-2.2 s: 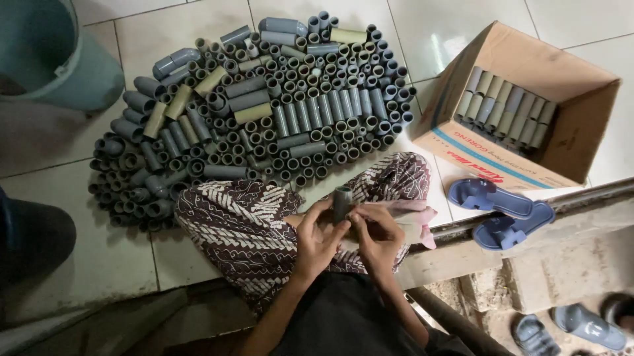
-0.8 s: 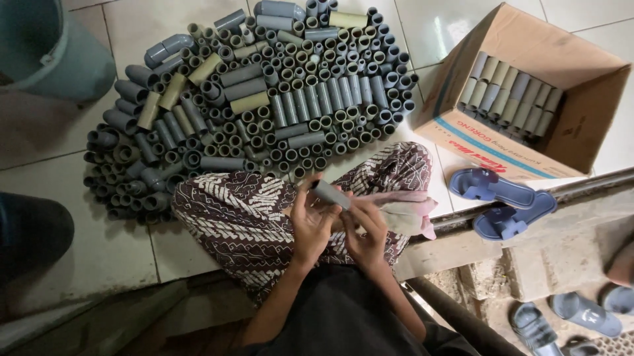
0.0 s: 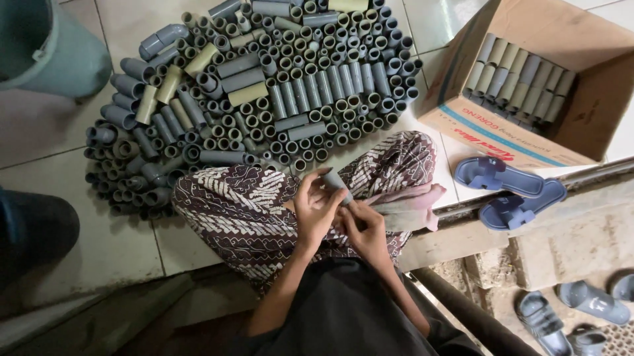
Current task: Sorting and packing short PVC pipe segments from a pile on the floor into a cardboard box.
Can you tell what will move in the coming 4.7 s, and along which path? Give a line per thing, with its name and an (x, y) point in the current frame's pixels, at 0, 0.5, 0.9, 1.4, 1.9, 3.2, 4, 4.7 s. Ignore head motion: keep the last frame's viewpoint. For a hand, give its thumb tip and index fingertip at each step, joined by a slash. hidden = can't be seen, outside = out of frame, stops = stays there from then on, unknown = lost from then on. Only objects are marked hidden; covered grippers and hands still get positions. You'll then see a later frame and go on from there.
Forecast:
short grey PVC pipe segment: (336, 185) (347, 186) (347, 187) (354, 185) (347, 196) (349, 195) (347, 207) (349, 200)
left hand: (346, 193)/(329, 167) (347, 192)/(334, 167) (356, 197)/(336, 168) (356, 200)/(341, 165) (345, 211)/(343, 168) (347, 202)/(341, 170) (348, 217)/(344, 195) (352, 211)/(349, 185)
right hand: (337, 209)/(335, 215) (352, 212)/(347, 201) (344, 215)/(341, 214) (358, 213)/(352, 210) (356, 224)/(344, 221) (364, 226)/(350, 216) (356, 213)/(358, 218) (349, 210)/(358, 214)

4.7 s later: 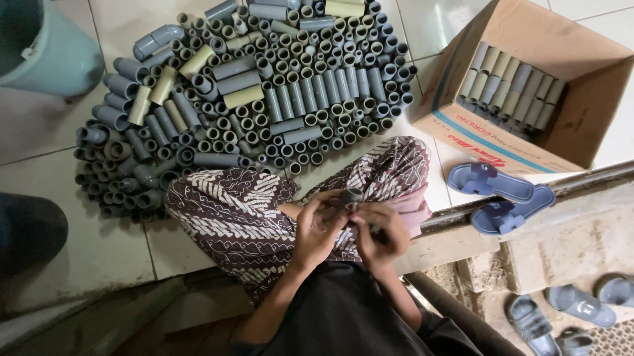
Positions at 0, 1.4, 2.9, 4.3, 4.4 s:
short grey PVC pipe segment: (347, 204) (337, 209) (339, 207) (333, 201) (331, 197)
stained pink cloth rag: (409, 212) (411, 214) (409, 210) (398, 219) (399, 218)
left hand: (350, 215)/(347, 189) (344, 215)/(348, 208) (324, 208)/(339, 197) (341, 214)/(330, 177) (338, 210)/(316, 163)
right hand: (347, 214)/(356, 218) (346, 206)/(350, 207) (359, 208)/(364, 203) (341, 224)/(333, 215) (332, 216)/(329, 212)

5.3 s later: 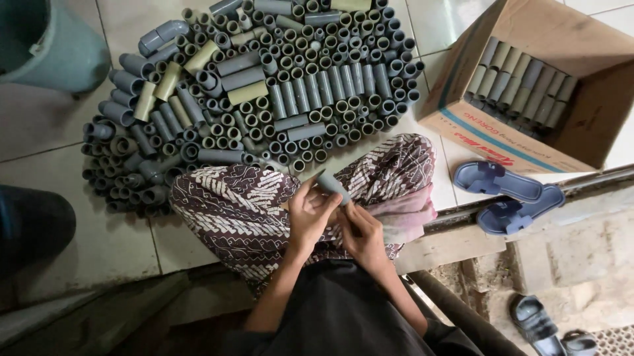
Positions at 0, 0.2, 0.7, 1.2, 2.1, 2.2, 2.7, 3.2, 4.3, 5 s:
short grey PVC pipe segment: (334, 188) (336, 194) (335, 192) (333, 194) (319, 191) (319, 191) (340, 204) (329, 196) (311, 202) (306, 203)
stained pink cloth rag: (403, 217) (405, 216) (408, 214) (403, 216) (401, 216) (405, 213) (411, 213) (405, 216) (401, 222) (384, 234)
left hand: (342, 198)/(323, 173) (347, 205)/(332, 176) (345, 200)/(323, 174) (342, 202)/(327, 169) (321, 204)/(311, 167) (321, 203)/(311, 168) (348, 220)/(338, 192) (343, 209)/(333, 186) (314, 207)/(300, 184) (311, 210)/(291, 183)
right hand: (337, 215)/(335, 204) (339, 219)/(333, 209) (346, 216)/(336, 208) (343, 219)/(337, 214) (350, 231)/(347, 235) (365, 223)/(357, 219) (349, 204)/(351, 202) (334, 211)/(338, 212) (328, 224)/(327, 215) (319, 230)/(309, 229)

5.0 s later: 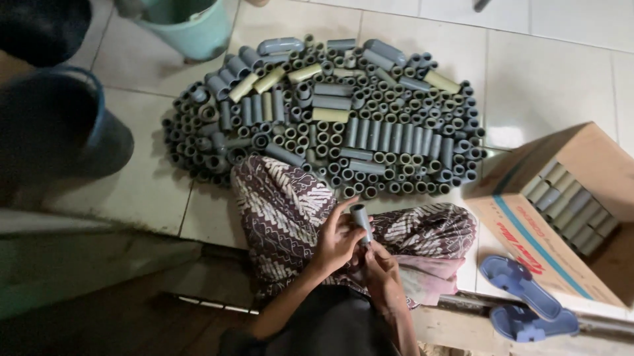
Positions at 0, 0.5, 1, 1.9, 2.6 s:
short grey PVC pipe segment: (363, 223) (372, 233) (365, 227) (354, 226) (325, 225)
stained pink cloth rag: (426, 279) (420, 284) (415, 280) (412, 281) (400, 277)
left hand: (365, 231)/(357, 201) (370, 249)/(373, 218) (368, 241)/(367, 211) (353, 240)/(355, 218) (327, 235)/(316, 207)
right hand: (365, 252)/(356, 248) (373, 263)/(371, 265) (365, 254)/(362, 261) (358, 249)/(355, 262) (348, 264)/(340, 254)

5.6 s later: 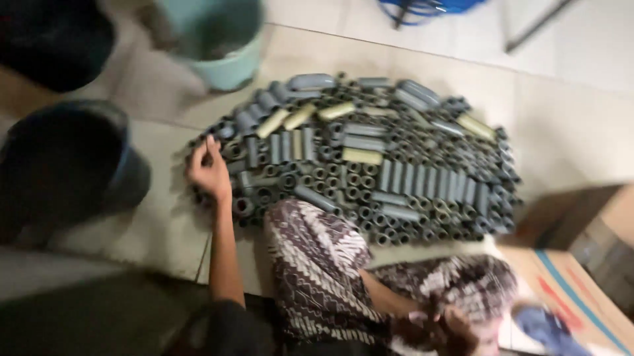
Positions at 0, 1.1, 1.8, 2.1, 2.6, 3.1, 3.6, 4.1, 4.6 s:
short grey PVC pipe segment: hidden outside (564, 272) (539, 270) outside (529, 316) (462, 314) (486, 307) outside
stained pink cloth rag: (436, 331) (512, 329) (530, 329) (527, 334) (511, 332) (557, 347) (482, 327) outside outside
left hand: (209, 139)/(214, 141) (599, 276)/(615, 271) (539, 252)/(536, 256) (539, 260)/(538, 262) (631, 292)/outside (518, 301)/(520, 273) (452, 294)/(461, 288) (505, 334)/(492, 321) outside
right hand: (453, 354)/(448, 346) (623, 307)/(603, 331) (606, 310)/(608, 330) (611, 312)/(609, 334) (633, 313)/(604, 330) (563, 337)/(568, 326) (496, 323)/(505, 320) outside outside

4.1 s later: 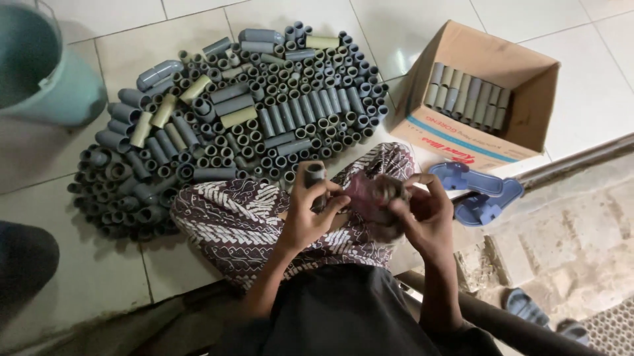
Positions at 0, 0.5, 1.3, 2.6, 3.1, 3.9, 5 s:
short grey PVC pipe segment: (316, 186) (362, 156) (369, 117) (365, 162) (347, 174) (346, 173) (326, 171)
stained pink cloth rag: (376, 205) (392, 194) (444, 204) (368, 197) (356, 206) (353, 197) (337, 201)
left hand: (348, 198)/(339, 195) (411, 190)/(394, 181) (421, 172)/(406, 151) (365, 170)/(375, 151) (354, 172)/(364, 157) (355, 191)/(347, 168) (327, 185)/(318, 163)
right hand: (383, 204)/(399, 182) (388, 210)/(386, 205) (500, 179)/(483, 181) (377, 176)/(379, 174) (361, 170)/(359, 171) (365, 173)/(363, 171) (339, 181)/(340, 182)

